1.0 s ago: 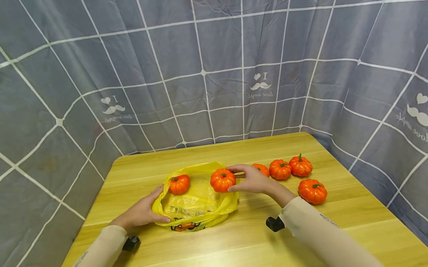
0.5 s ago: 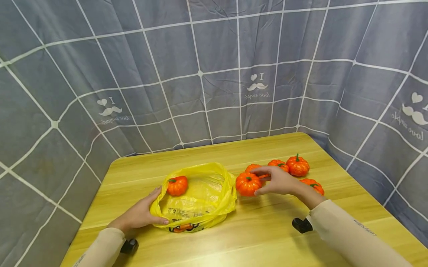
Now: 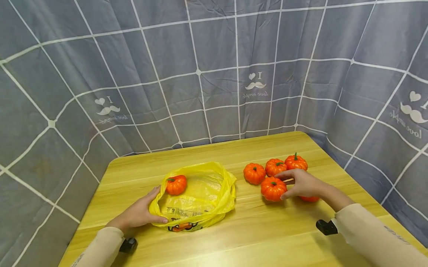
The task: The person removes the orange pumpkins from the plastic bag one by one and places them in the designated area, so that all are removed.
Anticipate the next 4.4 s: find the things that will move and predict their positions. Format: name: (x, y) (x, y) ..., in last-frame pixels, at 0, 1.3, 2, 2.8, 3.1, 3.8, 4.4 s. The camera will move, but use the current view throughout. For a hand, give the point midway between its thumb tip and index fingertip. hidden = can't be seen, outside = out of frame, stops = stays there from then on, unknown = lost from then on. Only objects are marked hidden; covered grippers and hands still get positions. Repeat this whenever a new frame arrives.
small orange pumpkin: (274, 189) (285, 192) stops
small orange pumpkin: (176, 185) (176, 185) (176, 185) (176, 185) (176, 185) (176, 185) (180, 194)
yellow plastic bag: (193, 199) (193, 199) (195, 200) (199, 203) (199, 205) (201, 209) (201, 210)
right hand: (275, 189) (280, 173) (252, 175) (220, 179) (209, 183) (189, 191) (185, 192)

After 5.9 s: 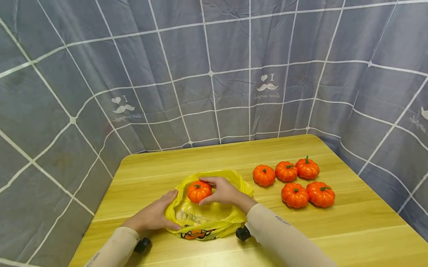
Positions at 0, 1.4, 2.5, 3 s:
small orange pumpkin: (199, 192) (244, 186) (266, 197) (267, 198)
right hand: (196, 192) (240, 186) (264, 200) (264, 196)

